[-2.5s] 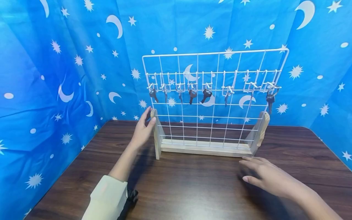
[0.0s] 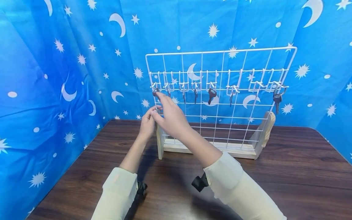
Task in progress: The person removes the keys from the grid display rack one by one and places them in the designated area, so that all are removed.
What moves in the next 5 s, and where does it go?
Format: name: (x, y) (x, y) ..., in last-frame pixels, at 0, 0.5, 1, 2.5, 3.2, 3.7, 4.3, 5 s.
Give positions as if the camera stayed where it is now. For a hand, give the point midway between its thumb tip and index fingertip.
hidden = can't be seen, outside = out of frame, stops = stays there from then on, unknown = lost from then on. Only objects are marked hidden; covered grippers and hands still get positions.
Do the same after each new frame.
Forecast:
silver key on a ring: (156, 93) (153, 95) (150, 96) (163, 113) (169, 130) (169, 141) (164, 149) (166, 163)
right hand: (156, 102) (156, 96) (153, 96) (164, 113) (172, 130) (172, 139) (168, 150) (170, 162)

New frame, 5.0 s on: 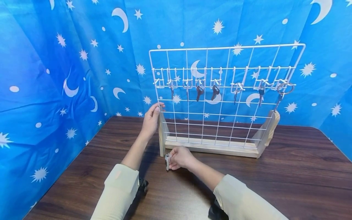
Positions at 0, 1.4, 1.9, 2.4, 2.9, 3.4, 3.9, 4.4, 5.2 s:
right hand: (172, 160) (174, 164) (176, 151) (175, 122) (174, 103) (172, 95) (171, 95) stops

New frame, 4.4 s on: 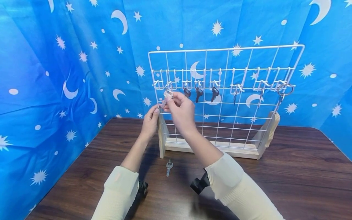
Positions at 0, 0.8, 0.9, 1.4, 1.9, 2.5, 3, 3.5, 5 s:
silver key on a ring: (168, 96) (168, 97) (168, 97) (172, 108) (182, 122) (186, 135) (182, 148) (179, 156) (177, 165)
right hand: (169, 97) (168, 96) (168, 96) (174, 107) (183, 122) (187, 135) (186, 147) (183, 155) (182, 165)

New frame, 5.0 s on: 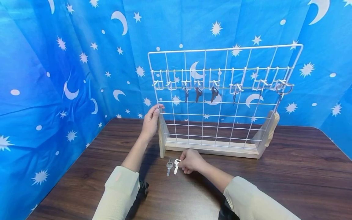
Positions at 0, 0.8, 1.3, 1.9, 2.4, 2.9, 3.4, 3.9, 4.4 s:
right hand: (182, 165) (185, 157) (189, 128) (189, 102) (186, 97) (186, 96) (187, 97) (190, 95) (189, 98)

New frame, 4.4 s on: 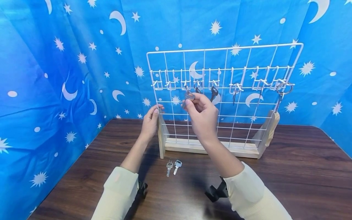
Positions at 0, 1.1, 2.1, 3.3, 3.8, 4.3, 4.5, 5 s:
silver key on a ring: (188, 98) (192, 119) (191, 145) (185, 166) (185, 168) stops
right hand: (189, 99) (195, 118) (195, 144) (189, 165) (189, 165) (191, 165) (191, 165) (194, 149)

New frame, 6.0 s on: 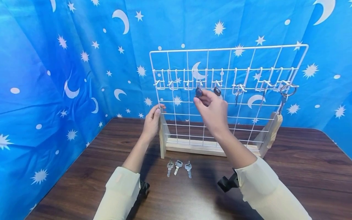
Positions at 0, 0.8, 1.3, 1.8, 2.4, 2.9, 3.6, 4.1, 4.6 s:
silver key on a ring: (199, 94) (198, 95) (199, 101) (203, 112) (203, 121) (203, 131) (198, 143) (198, 151) (198, 160)
right hand: (198, 95) (199, 92) (201, 97) (204, 107) (206, 118) (205, 128) (201, 141) (201, 150) (200, 160)

